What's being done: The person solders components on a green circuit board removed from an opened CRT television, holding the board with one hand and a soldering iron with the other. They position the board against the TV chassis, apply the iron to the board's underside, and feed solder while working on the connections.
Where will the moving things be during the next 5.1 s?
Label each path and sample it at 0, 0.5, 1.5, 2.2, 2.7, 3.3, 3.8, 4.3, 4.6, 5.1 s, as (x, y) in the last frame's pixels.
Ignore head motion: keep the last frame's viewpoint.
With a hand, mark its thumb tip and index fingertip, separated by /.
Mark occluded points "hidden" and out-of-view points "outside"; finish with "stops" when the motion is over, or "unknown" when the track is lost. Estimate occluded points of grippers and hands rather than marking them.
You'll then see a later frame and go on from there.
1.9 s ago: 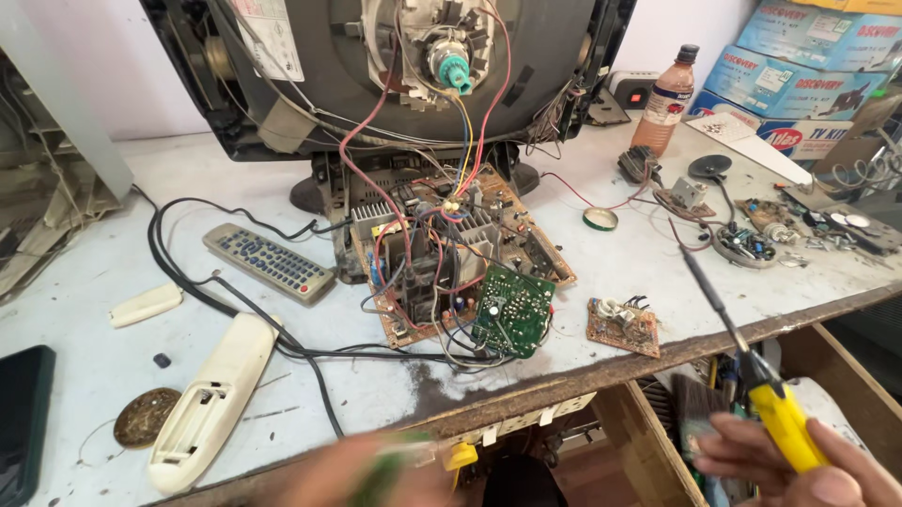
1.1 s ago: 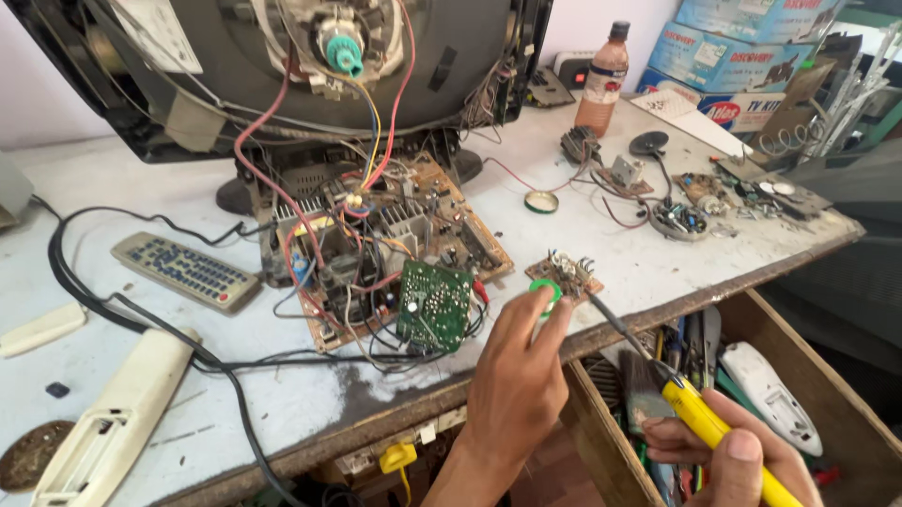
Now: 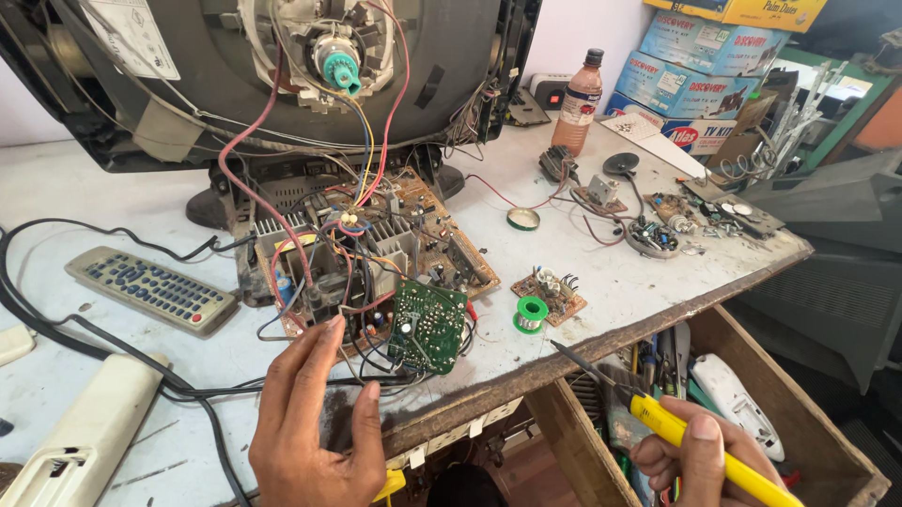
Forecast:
yellow soldering iron: (654, 414) (651, 409) (658, 409) (672, 402) (565, 307) (549, 290) (548, 288) (539, 289) (534, 288) (525, 290)
green circuit board: (427, 325) (427, 325) (427, 325) (427, 325) (427, 325) (444, 333) (447, 326) (442, 325) stops
left hand: (366, 387)/(331, 321) (363, 386)/(334, 322) (361, 401)/(333, 336) (355, 403)/(321, 349) (411, 418)/(399, 390) (425, 386)/(417, 366) (427, 385)/(417, 359) (422, 376)/(412, 355) (423, 375)/(411, 355) (413, 377)/(403, 359)
right hand: (705, 411)/(678, 408) (703, 408)/(677, 404) (714, 410)/(686, 402) (728, 412)/(689, 386) (486, 371)/(532, 335) (473, 347)/(528, 311) (478, 335)/(527, 309) (473, 336)/(520, 308) (471, 341)/(520, 310) (459, 374)/(514, 321)

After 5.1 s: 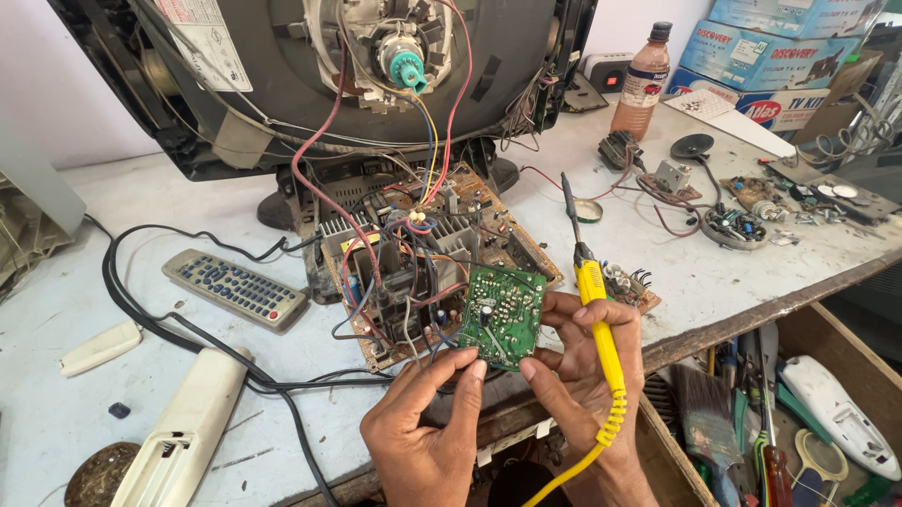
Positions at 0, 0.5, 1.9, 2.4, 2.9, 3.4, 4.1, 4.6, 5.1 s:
yellow soldering iron: (591, 282) (587, 283) (595, 279) (606, 282) (608, 329) (592, 325) (606, 329) (609, 324) (647, 320)
green circuit board: (502, 314) (498, 314) (506, 311) (511, 309) (519, 303) (520, 304) (525, 305) stops
left hand: (477, 367)/(467, 349) (475, 369)/(470, 348) (491, 381)/(482, 362) (497, 378)/(491, 359) (507, 376)/(499, 350) (507, 373)/(502, 350) (517, 378)/(510, 352) (522, 375)/(517, 356) (519, 366)/(504, 348)
right hand: (522, 365)/(580, 313) (521, 362)/(577, 315) (529, 359)/(585, 310) (532, 360)/(595, 311) (527, 369)/(590, 380) (527, 363)/(583, 375) (541, 368)/(599, 377) (552, 364)/(605, 369) (549, 358)/(624, 357)

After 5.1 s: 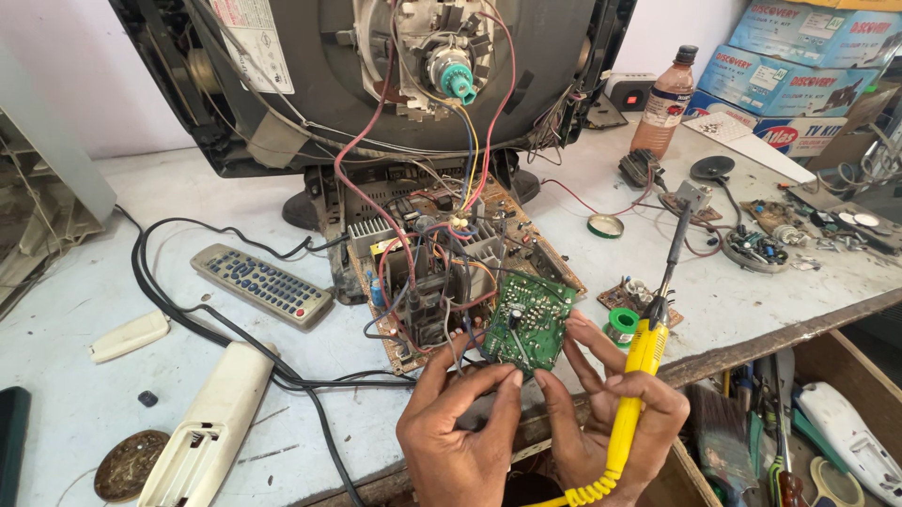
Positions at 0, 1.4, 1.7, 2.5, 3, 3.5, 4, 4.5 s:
yellow soldering iron: (647, 342) (746, 428) (735, 447) (702, 398) (655, 336) (648, 336) (640, 335) (630, 332)
green circuit board: (527, 321) (532, 326) (536, 326) (544, 327) (543, 327) (537, 325) (532, 326) (527, 325)
left hand: (516, 381)/(502, 362) (508, 375)/(499, 358) (514, 382)/(508, 365) (537, 397)/(522, 378) (533, 398)/(521, 377) (532, 391)/(520, 370) (523, 398)/(514, 376) (526, 393)/(514, 374)
right hand: (547, 375)/(622, 378) (752, 429)/(668, 428) (747, 446)/(667, 453) (668, 453)/(673, 409) (567, 376)/(635, 352) (557, 379)/(626, 353) (552, 377)/(617, 350) (544, 376)/(609, 347)

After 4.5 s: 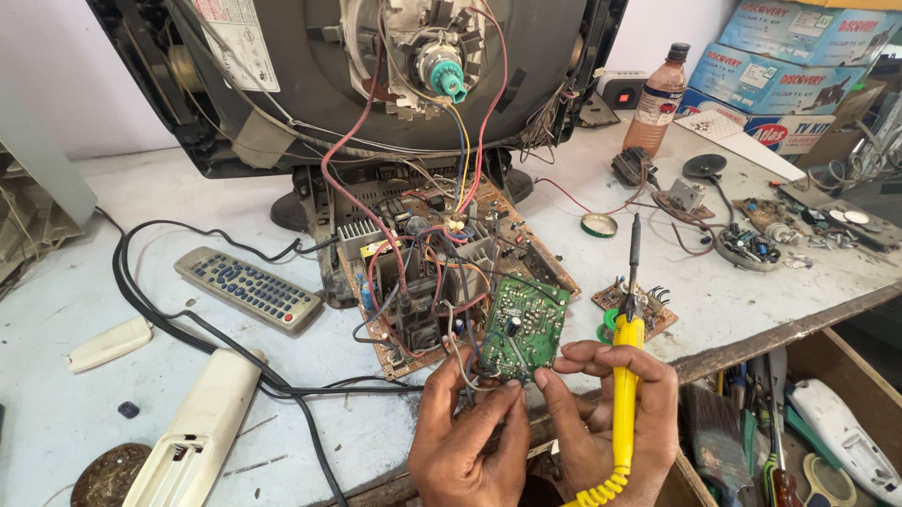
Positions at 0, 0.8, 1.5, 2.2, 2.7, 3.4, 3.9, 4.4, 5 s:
yellow soldering iron: (629, 335) (620, 330) (615, 333) (611, 335) (604, 337) (601, 337) (602, 339) (602, 340) (604, 332)
green circuit board: (524, 328) (516, 325) (512, 328) (510, 330) (506, 330) (501, 329) (503, 329) (503, 331) (505, 323)
left hand: (523, 398)/(512, 379) (510, 394)/(501, 373) (497, 392)/(485, 373) (492, 391)/(482, 372) (487, 394)/(479, 374) (484, 396)/(471, 378) (487, 395)/(477, 378) (487, 398)/(477, 381) (492, 394)/(482, 375)
right hand: (541, 380)/(607, 351) (539, 378)/(601, 350) (533, 380)/(595, 350) (534, 378)/(590, 352) (529, 379)/(585, 352) (530, 378)/(581, 357) (530, 379)/(583, 357) (530, 381)/(583, 361) (507, 378)/(583, 346)

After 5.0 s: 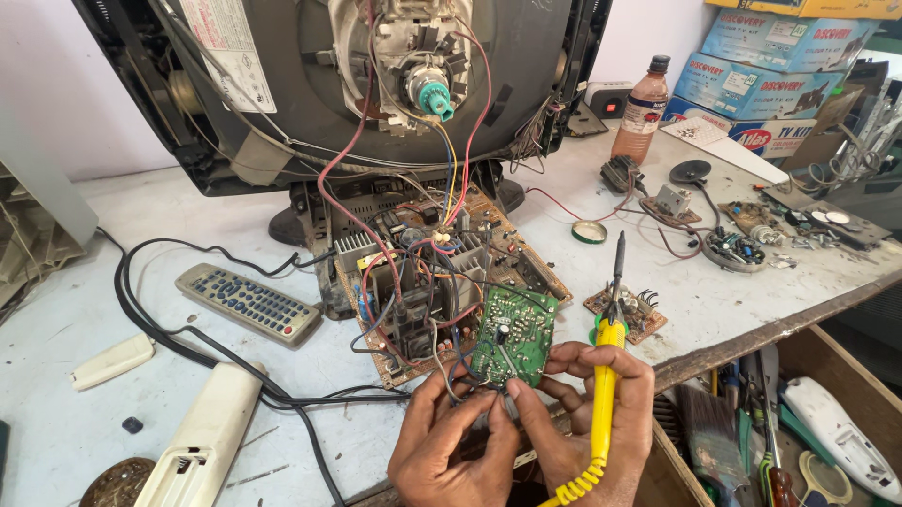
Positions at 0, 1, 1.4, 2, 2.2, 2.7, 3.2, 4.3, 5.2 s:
yellow soldering iron: (610, 341) (605, 366) (610, 380) (706, 486) outside (685, 479) (611, 388) (568, 407) (580, 421)
left hand: (501, 406)/(491, 387) (509, 400)/(500, 384) (506, 404)/(511, 382) (475, 413)/(505, 386) (486, 413)/(502, 391) (482, 416)/(501, 388) (474, 411)/(502, 382) (486, 402)/(498, 390) (486, 402)/(496, 389)
right hand: (516, 390)/(590, 355) (529, 396)/(586, 398) (537, 403)/(593, 409) (692, 459)/(679, 444) (688, 472)/(677, 459) (731, 482)/(734, 448) (541, 432)/(595, 422) (520, 413)/(554, 428) (513, 419)/(567, 444)

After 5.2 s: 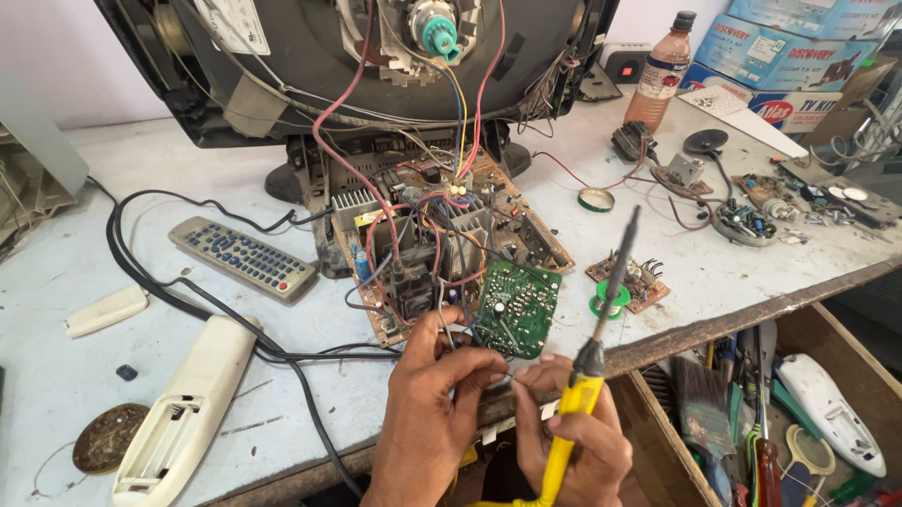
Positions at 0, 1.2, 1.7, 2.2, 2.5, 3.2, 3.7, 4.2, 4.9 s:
yellow soldering iron: (581, 394) (647, 402) (638, 401) (629, 400) (625, 399) (626, 399) (623, 401) (627, 402) (646, 297)
left hand: (485, 372)/(496, 360) (473, 394)/(499, 368) (477, 388)/(499, 366) (478, 389)/(498, 367) (479, 387)/(499, 367) (480, 389)/(498, 367) (479, 387)/(497, 367) (478, 388)/(496, 368) (483, 383)/(492, 369)
right hand: (512, 390)/(566, 416) (697, 363)/(646, 377) (691, 362)/(639, 373) (672, 364)/(623, 376) (667, 362)/(626, 376) (670, 364)/(628, 373) (670, 368)/(626, 377) (677, 366)/(636, 377) (627, 350)/(639, 321)

